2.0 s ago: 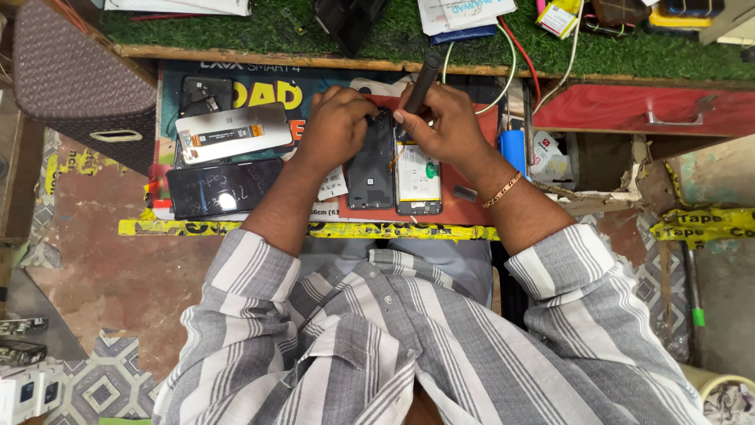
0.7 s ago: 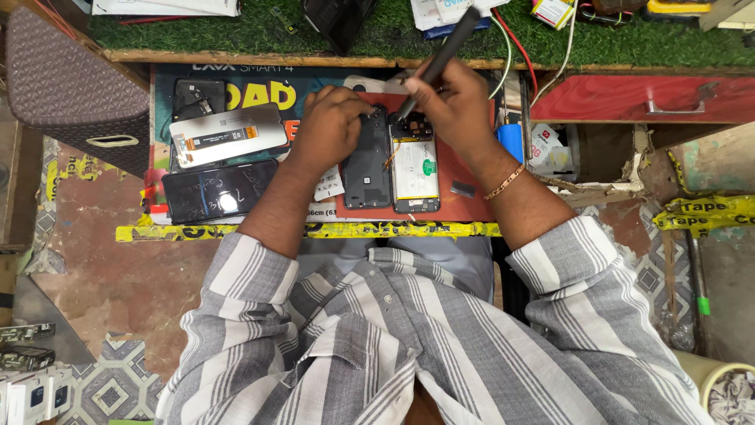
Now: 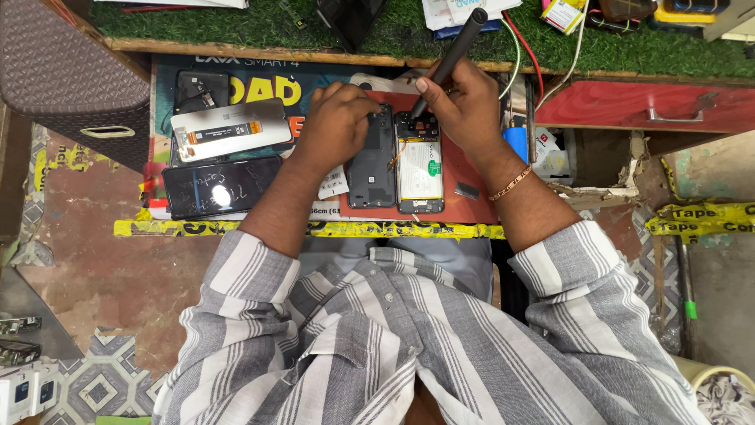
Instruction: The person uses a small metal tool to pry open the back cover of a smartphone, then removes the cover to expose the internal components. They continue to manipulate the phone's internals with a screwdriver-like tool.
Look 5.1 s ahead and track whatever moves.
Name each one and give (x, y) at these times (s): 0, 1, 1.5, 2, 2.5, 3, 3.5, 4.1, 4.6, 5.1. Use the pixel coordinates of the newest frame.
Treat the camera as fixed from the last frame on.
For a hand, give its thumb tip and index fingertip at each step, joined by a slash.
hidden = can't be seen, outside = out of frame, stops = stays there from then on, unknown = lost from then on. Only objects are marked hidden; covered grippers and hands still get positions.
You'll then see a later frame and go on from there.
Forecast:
dark grey pen-style screwdriver: (448, 61) (429, 79) (436, 78) (439, 76) (452, 64) (455, 60) (457, 59) (447, 72) stops
right hand: (419, 83)/(431, 80) (408, 98)/(417, 93) (412, 96)/(421, 89) (414, 95)/(422, 88) (424, 80)/(434, 77) (430, 78)/(441, 76) (430, 77)/(441, 74) (426, 85)/(431, 83) stops

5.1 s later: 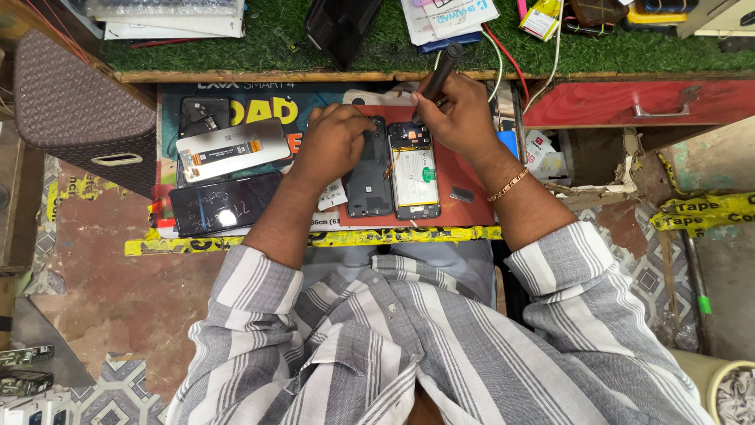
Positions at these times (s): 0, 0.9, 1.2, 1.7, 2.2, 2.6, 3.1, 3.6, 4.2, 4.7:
dark grey pen-style screwdriver: (436, 84) (441, 83) (437, 86) (427, 98) (427, 92) (436, 92) (447, 98) (463, 85) (480, 73) (470, 76)
left hand: (359, 136)/(371, 129) (356, 132)/(366, 128) (356, 133)/(367, 129) (358, 137)/(370, 129) (358, 137)/(370, 130) (368, 137)/(382, 123) (410, 148)/(411, 127) stops
right hand: (415, 98)/(421, 94) (418, 99)/(425, 97) (415, 108)/(424, 106) (408, 122)/(415, 118) (410, 117)/(412, 102) (419, 115)/(427, 81) (430, 119)/(438, 93) (439, 108)/(453, 84) (454, 90)/(474, 72) (446, 97)/(461, 75)

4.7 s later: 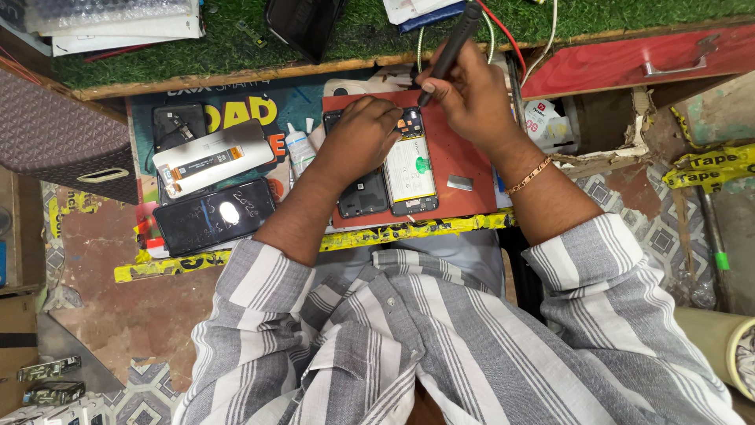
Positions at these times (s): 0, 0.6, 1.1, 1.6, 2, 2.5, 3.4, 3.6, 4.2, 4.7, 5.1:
dark grey pen-style screwdriver: (448, 54) (443, 59) (443, 59) (445, 58) (457, 53) (450, 68) (441, 85) (444, 84) (445, 85) (444, 89) (450, 73)
right hand: (425, 80)/(438, 54) (422, 83)/(433, 58) (420, 85)/(433, 60) (421, 85)/(433, 61) (430, 79)/(449, 57) (423, 99)/(442, 79) (418, 113)/(430, 105) (420, 112)/(432, 103) (420, 114)/(432, 105) (421, 116)/(432, 108) (424, 102)/(436, 90)

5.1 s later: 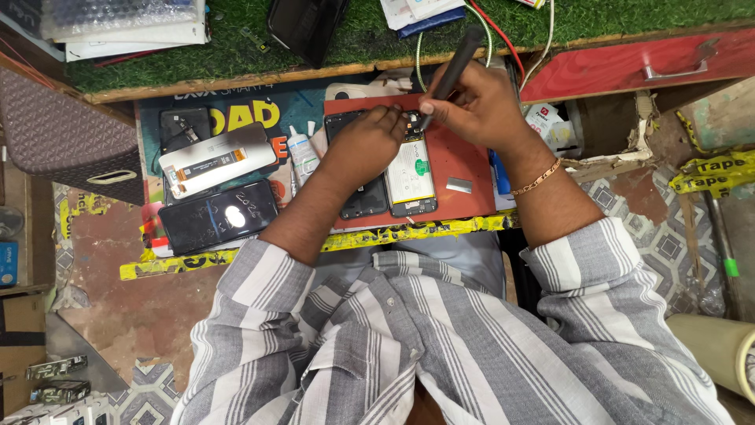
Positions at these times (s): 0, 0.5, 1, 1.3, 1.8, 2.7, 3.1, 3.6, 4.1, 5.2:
dark grey pen-style screwdriver: (449, 78) (442, 53) (414, 110) (413, 112) (409, 118) (406, 112) (408, 110) (409, 105) (411, 97) (405, 91)
small black plastic motherboard cover: (412, 125) (412, 125) hidden hidden hidden hidden hidden hidden (402, 128) (396, 118)
left hand: (391, 136)/(399, 116) (392, 138)/(400, 110) (390, 140)/(397, 113) (391, 140)/(395, 116) (392, 141)/(393, 122) (393, 134)/(393, 123) (395, 130)/(394, 123) (393, 124)/(392, 118) (388, 121)/(396, 112) (385, 105)/(389, 103)
right hand: (425, 107)/(436, 95) (445, 95)/(444, 90) (414, 137)/(416, 112) (416, 135)/(418, 117) (419, 139)/(419, 126) (420, 130)/(422, 124) (420, 126)/(419, 116) (418, 123)/(415, 109) (420, 116)/(423, 110) (412, 109)/(419, 100)

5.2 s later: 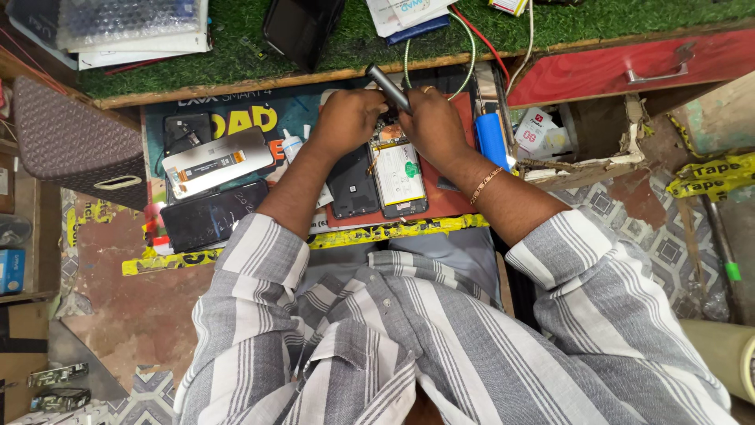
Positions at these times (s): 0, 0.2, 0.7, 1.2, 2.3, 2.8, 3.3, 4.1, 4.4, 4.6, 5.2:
dark grey pen-style screwdriver: (398, 97) (397, 94) (397, 91) (384, 101) (372, 119) (395, 93) (398, 92) (398, 92) (373, 167) (365, 195) (365, 197)
small black plastic motherboard cover: (388, 122) (387, 119) (386, 116) (373, 122) (354, 176) (353, 173) (349, 174) (348, 166) (342, 158) (346, 155) (350, 149)
left hand: (378, 110)/(382, 108) (378, 109)/(381, 106) (377, 108)/(385, 98) (362, 117)/(370, 107) (328, 163)/(340, 170) (345, 165)/(338, 146) (338, 167)/(337, 154) (335, 164)/(331, 149) (332, 154)/(329, 145) (335, 157)/(333, 144) (343, 154)/(342, 144)
right hand: (404, 114)/(411, 105) (405, 112)/(411, 105) (402, 106)/(409, 103) (387, 116)/(393, 114) (370, 136)/(364, 136) (384, 110)/(383, 109) (386, 106)/(386, 108) (386, 108)/(388, 110) (370, 184)/(349, 170) (380, 203)/(346, 195) (379, 201)/(347, 191)

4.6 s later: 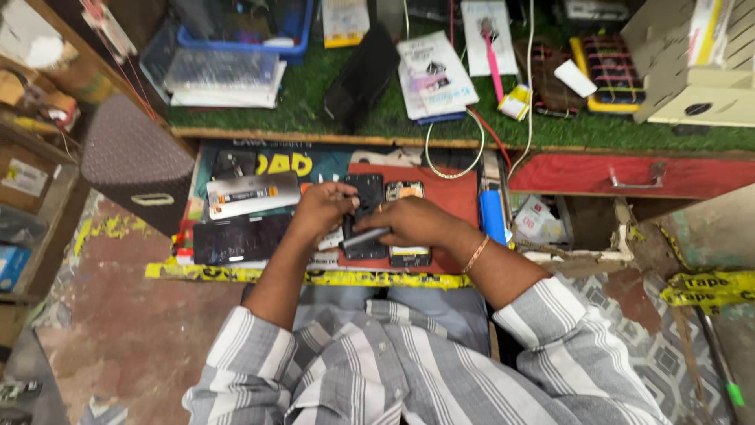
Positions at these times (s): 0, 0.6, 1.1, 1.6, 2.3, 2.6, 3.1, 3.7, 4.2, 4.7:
dark grey pen-style screwdriver: (377, 233) (377, 233) (378, 231) (426, 165) (451, 216) (456, 227) (466, 245) stops
small black plastic motherboard cover: (365, 203) (369, 199) (370, 197) (374, 216) (373, 210) (374, 213) (370, 218) stops
left hand: (356, 202)/(356, 193) (362, 201)/(363, 194) (364, 200)/(366, 191) (366, 202)/(368, 198) (366, 193)/(366, 192) stops
right hand: (388, 244)/(360, 232) (387, 241)/(363, 228) (389, 240)/(367, 226) (415, 181)/(428, 188) (435, 202)/(455, 209) (410, 207)/(416, 194) (413, 228)/(400, 193) (401, 215)/(398, 212) (420, 216)/(413, 208) (418, 212)/(413, 204)

